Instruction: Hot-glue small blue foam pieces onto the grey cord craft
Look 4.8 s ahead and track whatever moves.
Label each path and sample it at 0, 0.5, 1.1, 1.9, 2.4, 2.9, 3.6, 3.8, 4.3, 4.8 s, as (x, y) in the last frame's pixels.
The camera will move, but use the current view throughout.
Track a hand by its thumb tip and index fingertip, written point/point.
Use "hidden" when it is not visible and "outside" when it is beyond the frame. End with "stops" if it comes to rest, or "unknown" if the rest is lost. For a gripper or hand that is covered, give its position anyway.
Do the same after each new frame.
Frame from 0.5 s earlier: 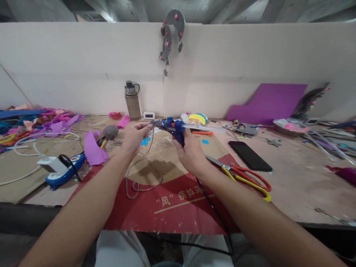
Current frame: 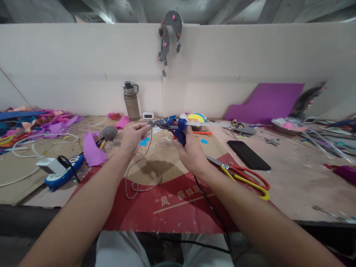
blue hot glue gun: (177, 126) (190, 138) (195, 145) stops
grey cord craft with felt piece: (144, 156) (144, 157) (156, 161) (156, 164) (156, 164) (156, 164) (156, 165) (156, 165) stops
left hand: (152, 125)/(151, 127) (155, 129)/(156, 128) (155, 128)/(157, 129) (159, 131)/(159, 131) (159, 131)/(159, 132) (159, 131)/(160, 133) (161, 136)/(162, 135) (159, 137)/(160, 138) (157, 132)/(157, 135) (160, 132)/(159, 134)
right hand: (176, 139)/(175, 128) (190, 138)/(194, 137) (159, 132)/(162, 127) (163, 128)/(163, 130) (162, 129)/(164, 131) (163, 129)/(164, 129) (164, 131)/(165, 135) (163, 133)/(163, 137) (163, 134)/(164, 136) (163, 132)/(166, 136)

